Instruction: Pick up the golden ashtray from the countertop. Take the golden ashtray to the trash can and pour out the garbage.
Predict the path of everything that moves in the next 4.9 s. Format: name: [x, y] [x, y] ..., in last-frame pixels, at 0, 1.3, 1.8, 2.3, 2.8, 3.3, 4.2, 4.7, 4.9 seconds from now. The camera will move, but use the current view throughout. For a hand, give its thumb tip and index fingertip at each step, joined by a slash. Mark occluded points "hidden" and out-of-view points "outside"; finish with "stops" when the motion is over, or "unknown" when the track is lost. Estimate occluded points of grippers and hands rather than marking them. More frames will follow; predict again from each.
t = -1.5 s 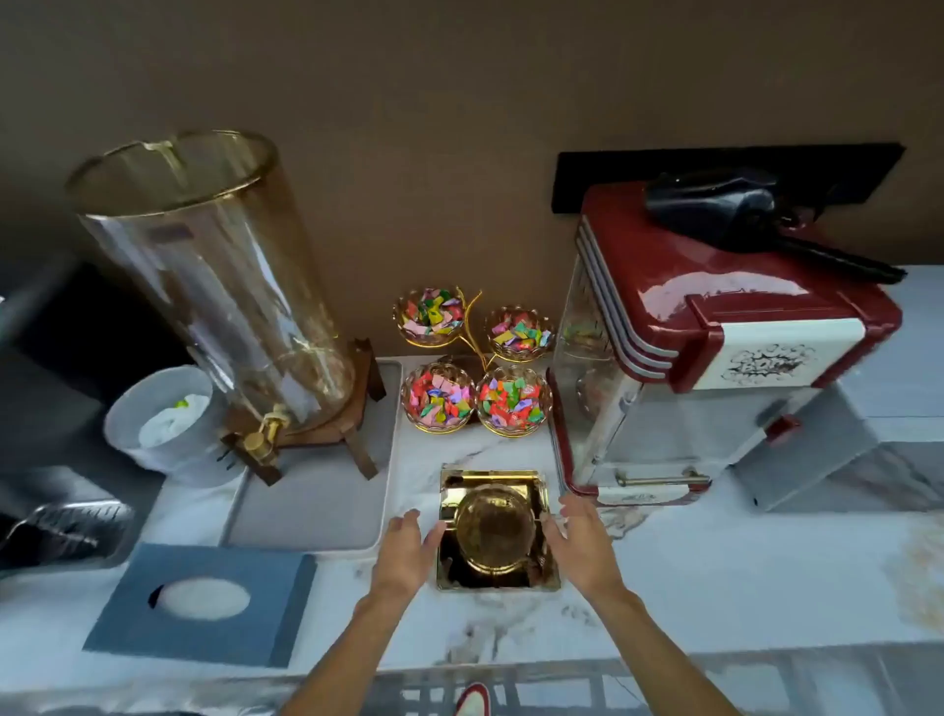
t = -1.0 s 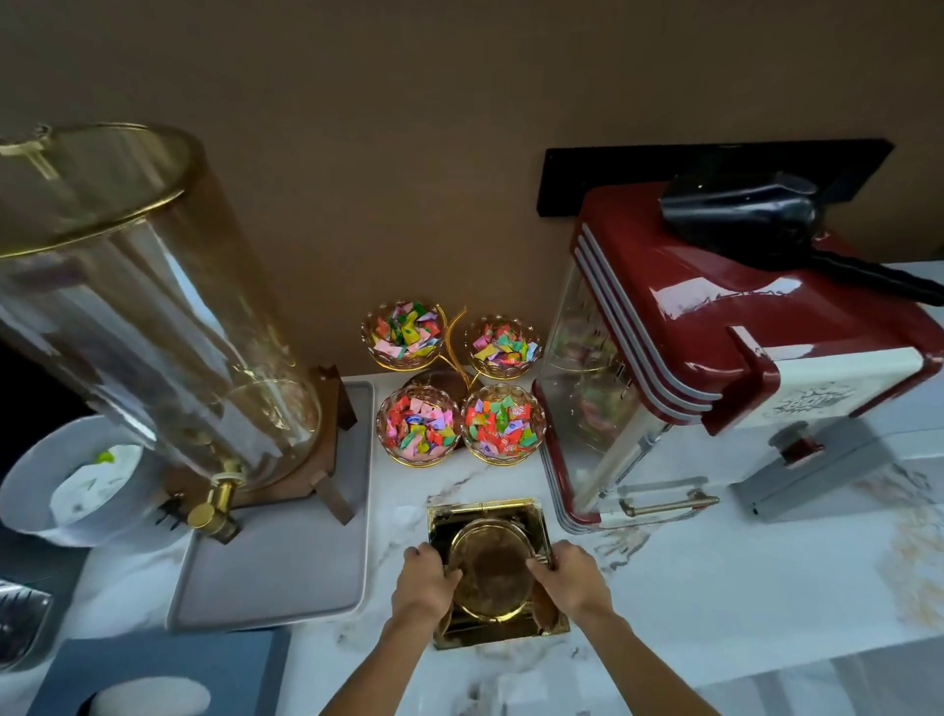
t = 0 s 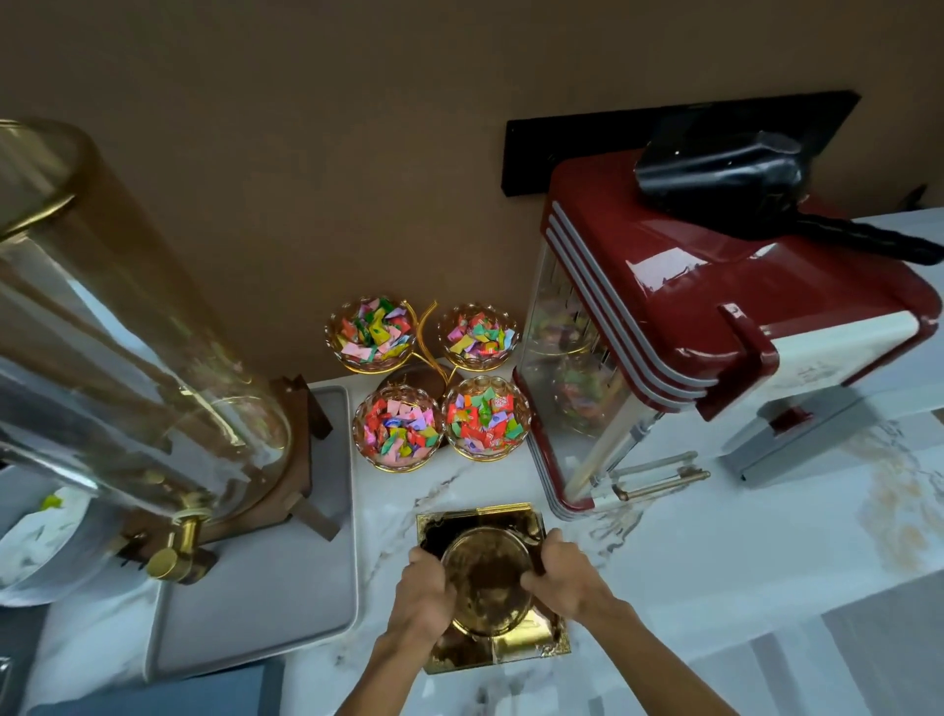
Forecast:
square golden ashtray: [488, 585] outside hidden hidden hidden hidden hidden hidden hidden
left hand: [443, 581]/[423, 561] outside unknown
right hand: [524, 575]/[541, 556] outside unknown

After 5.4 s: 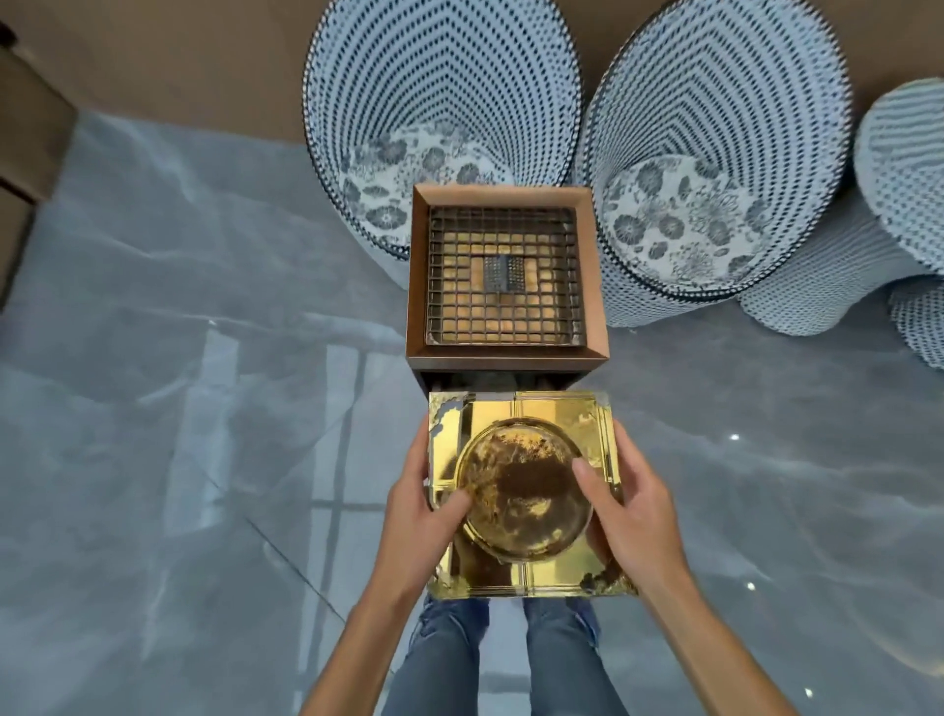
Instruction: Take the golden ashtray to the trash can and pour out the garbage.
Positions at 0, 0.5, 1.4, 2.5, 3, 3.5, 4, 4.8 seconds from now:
square golden ashtray: [525, 493] [520, 471] [510, 453] [502, 414] [498, 415] [498, 411] [501, 422] [499, 460]
left hand: [467, 495]/[441, 414] [475, 475]/[454, 425] [474, 440]/[472, 425] [467, 396]/[451, 389] [465, 392]/[449, 383] [464, 394]/[454, 387] [469, 404]/[453, 398] [458, 465]/[437, 419]
right hand: [573, 464]/[602, 412] [553, 442]/[567, 411] [540, 427]/[539, 416] [527, 397]/[535, 383] [527, 395]/[543, 383] [524, 392]/[537, 386] [527, 408]/[534, 407] [532, 446]/[547, 413]

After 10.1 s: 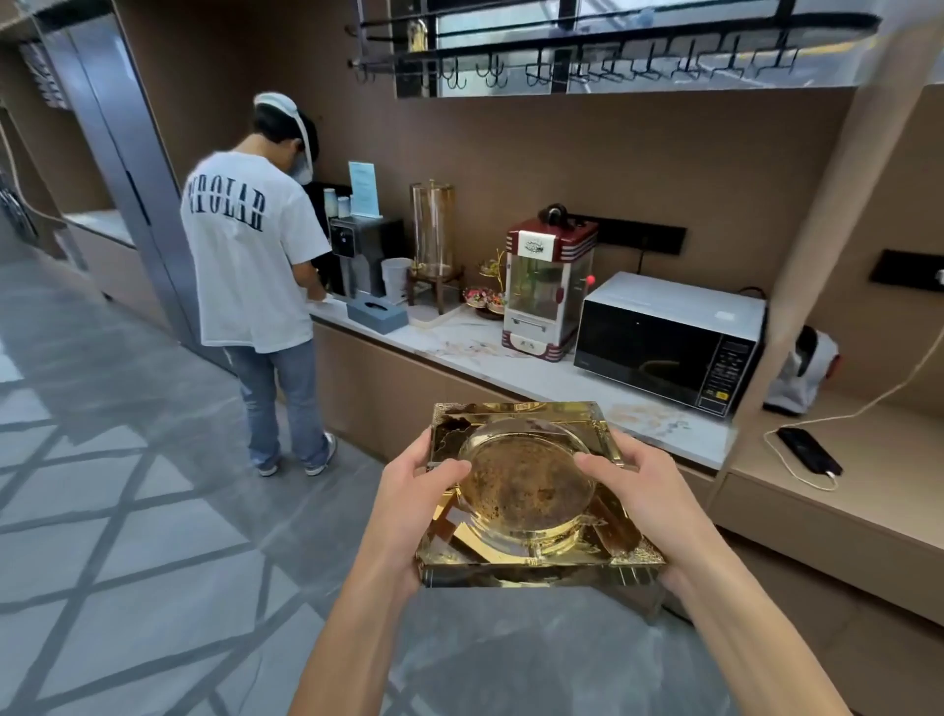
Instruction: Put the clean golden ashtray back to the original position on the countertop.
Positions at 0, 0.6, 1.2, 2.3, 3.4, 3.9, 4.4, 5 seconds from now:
square golden ashtray: [527, 489] [444, 357] [443, 306] [436, 269] [453, 312] [460, 326] stops
left hand: [467, 464]/[476, 429] [408, 344]/[417, 314] [417, 296]/[422, 279] [422, 264]/[423, 250] [442, 305]/[443, 305] [449, 322]/[448, 321] stops
right hand: [580, 449]/[575, 423] [478, 336]/[481, 322] [468, 290]/[468, 283] [454, 262]/[460, 254] [465, 310]/[477, 312] [471, 322]/[479, 325] [474, 330]/[479, 334] [476, 331]/[481, 325]

